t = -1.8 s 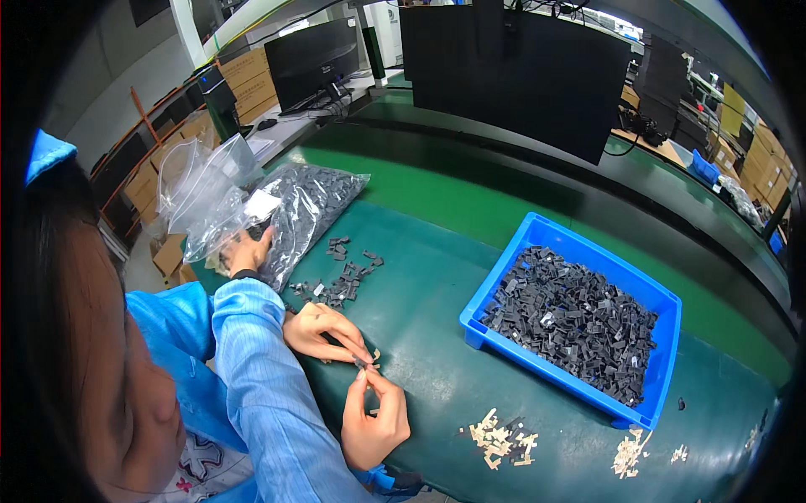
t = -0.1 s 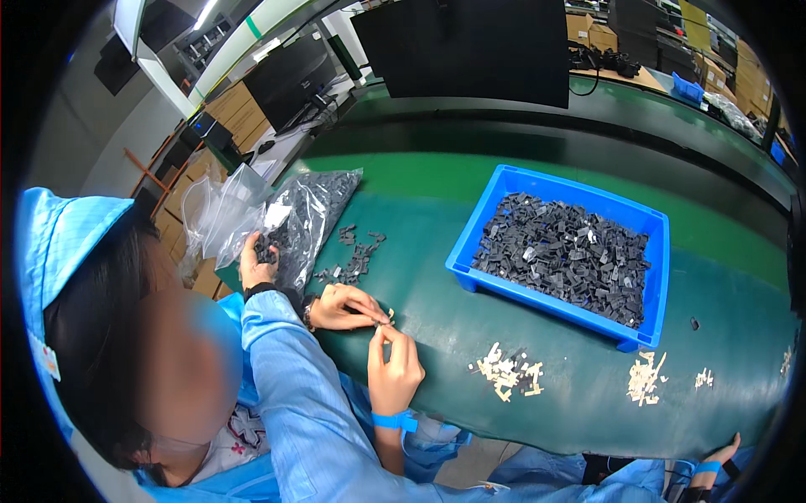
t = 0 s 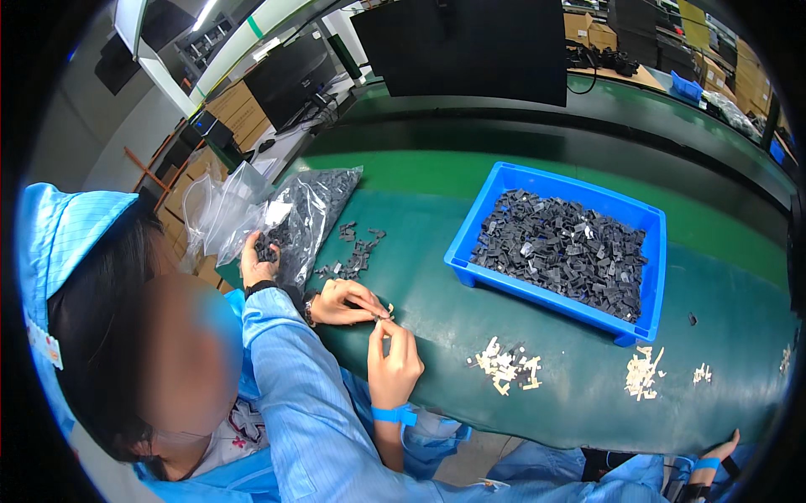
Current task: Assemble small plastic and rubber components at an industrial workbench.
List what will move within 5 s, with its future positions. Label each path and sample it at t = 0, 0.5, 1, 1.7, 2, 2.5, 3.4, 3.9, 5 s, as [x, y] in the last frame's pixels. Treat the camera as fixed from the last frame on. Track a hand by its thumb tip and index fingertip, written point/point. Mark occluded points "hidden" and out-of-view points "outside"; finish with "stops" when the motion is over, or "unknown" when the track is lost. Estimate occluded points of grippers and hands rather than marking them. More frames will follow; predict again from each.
handful of black plastic pieces: [267, 246] [265, 245] [333, 182] [660, 296] [662, 281] [663, 306] [671, 309] stops
left hand: [258, 230]/[257, 235] [255, 227]/[258, 230] [337, 148]/[345, 155] [694, 288]/[689, 281] [671, 293]/[672, 277] [684, 316]/[678, 287] [641, 375]/[648, 353] [641, 393]/[653, 353] [659, 360]/[664, 348]

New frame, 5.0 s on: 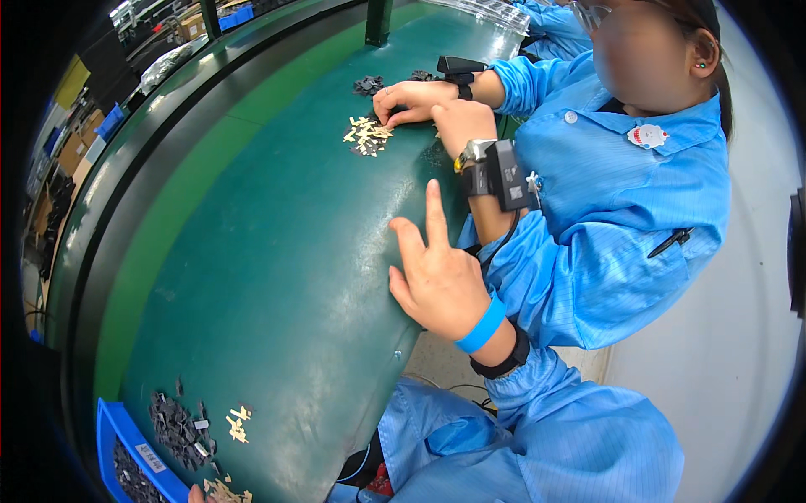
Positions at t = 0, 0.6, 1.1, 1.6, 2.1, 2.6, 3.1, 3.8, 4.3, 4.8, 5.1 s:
small black adhesive rubber strip: hidden hidden hidden hidden hidden hidden [249, 428] hidden hidden outside outside
left hand: [209, 502]/[198, 490] outside outside outside outside outside outside [226, 494]/[243, 473] outside outside outside
right hand: [403, 268]/[400, 230] [368, 303]/[361, 292] [364, 303]/[365, 298] [320, 367]/[329, 362] [228, 466]/[225, 461] [260, 419]/[253, 416] [253, 423]/[245, 419] [236, 471]/[217, 478] outside outside outside

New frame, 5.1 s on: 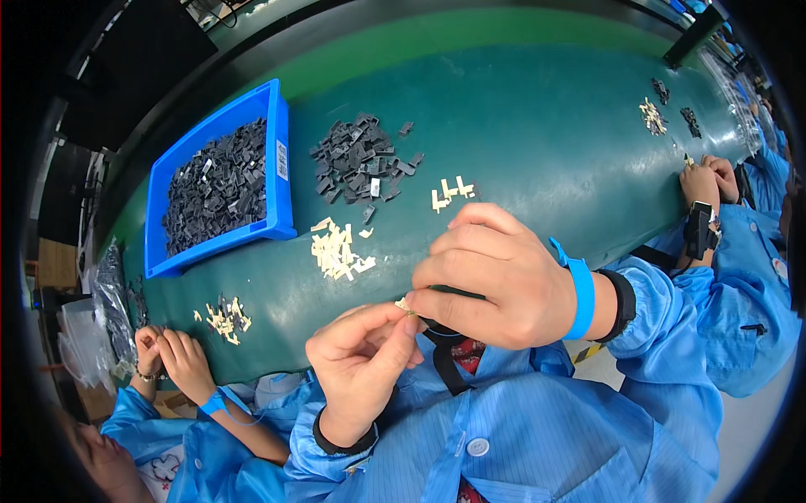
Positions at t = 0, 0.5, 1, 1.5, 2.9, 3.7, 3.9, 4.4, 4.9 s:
small black adhesive rubber strip: [404, 304] [386, 323] [347, 335] [327, 309] [339, 336] [304, 323] [321, 324] [388, 294] [468, 199]
left hand: [410, 322]/[410, 308] [383, 334]/[384, 326] [345, 344]/[351, 338] [328, 322]/[337, 309] [330, 351]/[339, 337] [309, 330]/[296, 337] [323, 334]/[319, 340] [380, 316]/[367, 296] [371, 222]/[359, 210]
right hand: [447, 315]/[438, 299] [401, 308]/[404, 300] [342, 247]/[345, 243] [351, 316]/[342, 302] [355, 343]/[353, 337] [326, 240]/[331, 240] [330, 300]/[334, 297] [398, 286]/[401, 279] [480, 211]/[479, 209]

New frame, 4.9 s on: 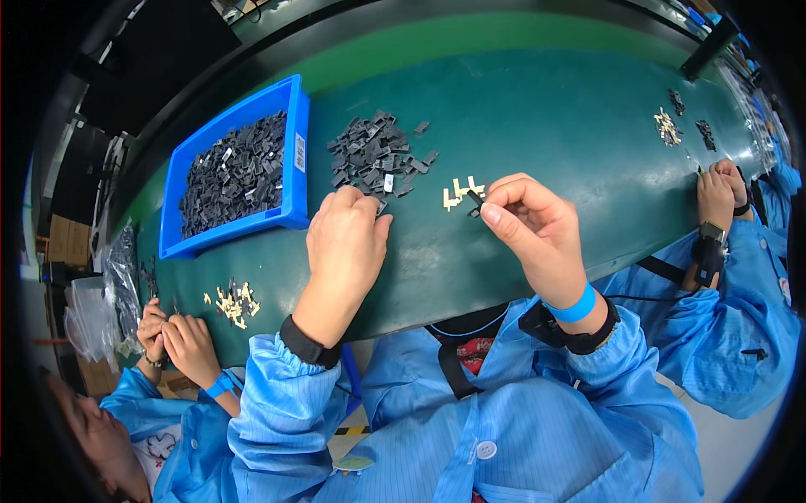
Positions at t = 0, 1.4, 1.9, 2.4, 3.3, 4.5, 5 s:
small black adhesive rubber strip: [476, 200] [431, 279] [445, 260] [416, 276] [407, 284] [405, 286] [406, 306]
small dark gray plastic piece: hidden [418, 295] [377, 285] [397, 296] [400, 304] [400, 304] [401, 315]
left hand: [382, 219]/[372, 206] [398, 311]/[414, 296] [375, 302]/[383, 257] [397, 314]/[386, 272] [408, 317]/[397, 281] [401, 319]/[390, 283] [408, 331]/[390, 282]
right hand: [487, 212]/[487, 210] [437, 308]/[439, 274] [451, 286]/[454, 266] [434, 294]/[431, 288] [420, 304]/[422, 296] [410, 306]/[425, 297] [419, 322]/[416, 299]

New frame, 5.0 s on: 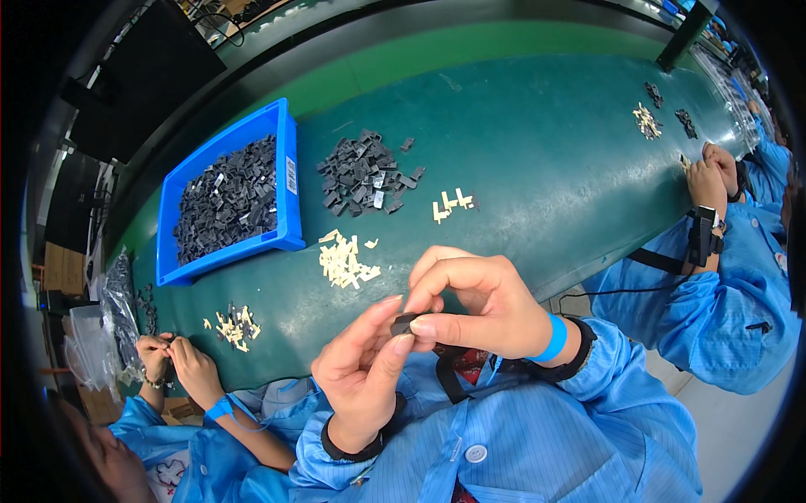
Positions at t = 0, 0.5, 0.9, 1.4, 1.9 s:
small black adhesive rubber strip: [405, 318] [397, 314] [389, 310] hidden hidden
small dark gray plastic piece: [402, 327] [394, 320] [388, 314] [207, 250] hidden
left hand: [409, 343]/[388, 296] [416, 344]/[408, 295] [378, 332]/[383, 292] [204, 271]/[191, 245] [492, 350]/[461, 320]
right hand: [420, 333]/[415, 311] [415, 342]/[428, 330] [406, 309]/[403, 318] [442, 329]/[450, 323] [370, 225]/[367, 236]

